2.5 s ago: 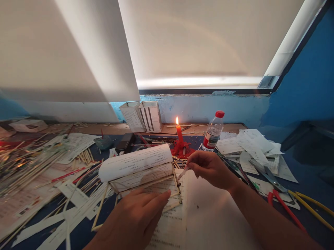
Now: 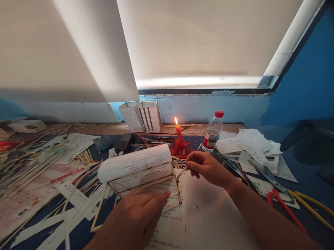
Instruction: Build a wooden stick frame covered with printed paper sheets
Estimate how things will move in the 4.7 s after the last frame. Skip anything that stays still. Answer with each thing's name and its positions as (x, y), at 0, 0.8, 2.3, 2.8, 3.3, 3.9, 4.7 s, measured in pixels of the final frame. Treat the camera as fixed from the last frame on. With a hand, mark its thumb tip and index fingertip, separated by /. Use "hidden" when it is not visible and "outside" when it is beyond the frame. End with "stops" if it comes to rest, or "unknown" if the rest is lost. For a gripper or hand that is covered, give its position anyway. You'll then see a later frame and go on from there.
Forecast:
wooden stick frame with printed paper cover: (141, 179) (141, 180) (138, 183) (135, 186) (136, 213) (153, 211) (161, 211)
translucent glue stick: (182, 172) (182, 164) hidden hidden hidden hidden hidden
left hand: (160, 208)/(170, 199) (159, 208)/(170, 198) (98, 174)/(86, 161) unknown
right hand: (185, 164)/(188, 166) (189, 159)/(187, 160) (178, 166)/(171, 163) (179, 167)/(170, 166) (180, 166)/(172, 169) (187, 197)/(190, 203) (186, 219)/(192, 217)

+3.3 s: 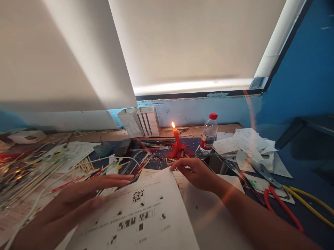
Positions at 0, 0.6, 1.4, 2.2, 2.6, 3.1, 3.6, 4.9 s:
wooden stick frame with printed paper cover: (137, 214) (153, 212) (161, 212) (165, 206) (170, 203) (171, 204) (171, 209) (175, 203)
left hand: (115, 188)/(123, 165) (138, 196)/(150, 171) (164, 214)/(167, 174) (170, 211)/(175, 172) (172, 215)/(179, 173) (175, 218)/(181, 173) (177, 228)/(183, 179) (171, 215)/(178, 181)
right hand: (178, 168)/(170, 172) (185, 197)/(189, 203) (185, 218)/(191, 217) (187, 219)/(192, 217) (186, 217)/(193, 216) (181, 199)/(189, 210) (180, 199)/(186, 210) (181, 198)/(187, 205)

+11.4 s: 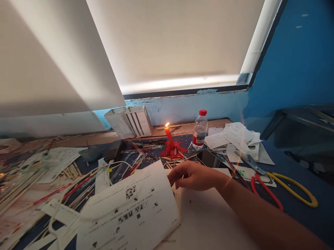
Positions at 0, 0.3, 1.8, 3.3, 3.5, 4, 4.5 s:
right hand: (175, 185)/(165, 185) (173, 193)/(168, 192) (164, 172)/(169, 181) (160, 167)/(167, 174) (161, 169)/(168, 178) (164, 181)/(169, 189) (167, 190)/(171, 192)

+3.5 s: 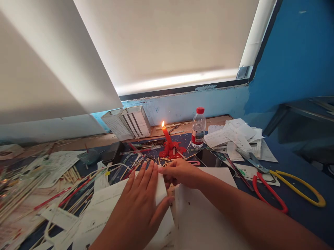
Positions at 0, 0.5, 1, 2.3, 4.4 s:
wooden stick frame with printed paper cover: (130, 207) (130, 208) (130, 209) (131, 208) (129, 183)
left hand: (170, 200)/(161, 169) (169, 201)/(160, 169) (169, 201)/(160, 170) (168, 201)/(161, 168) (90, 171)/(99, 159)
right hand: (157, 172)/(165, 181) (159, 185)/(165, 192) (163, 194)/(168, 195) (160, 174)/(166, 184) (180, 157)/(172, 155)

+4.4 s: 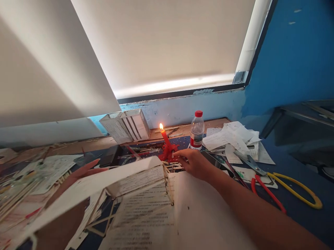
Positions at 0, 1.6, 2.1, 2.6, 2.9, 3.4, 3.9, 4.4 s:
wooden stick frame with printed paper cover: (128, 187) hidden hidden (135, 186) (135, 183) (140, 178) (141, 177) (145, 175)
small metal blade: hidden (229, 151) (175, 158) (171, 184) (167, 188) (169, 186) (168, 188) (171, 183)
right hand: (179, 160)/(171, 158) (233, 166)/(236, 166) (183, 169)/(177, 171) (180, 186)/(175, 190) (178, 190)/(175, 195) (178, 190)/(178, 195) (177, 190)/(177, 195) (179, 182)/(181, 193)

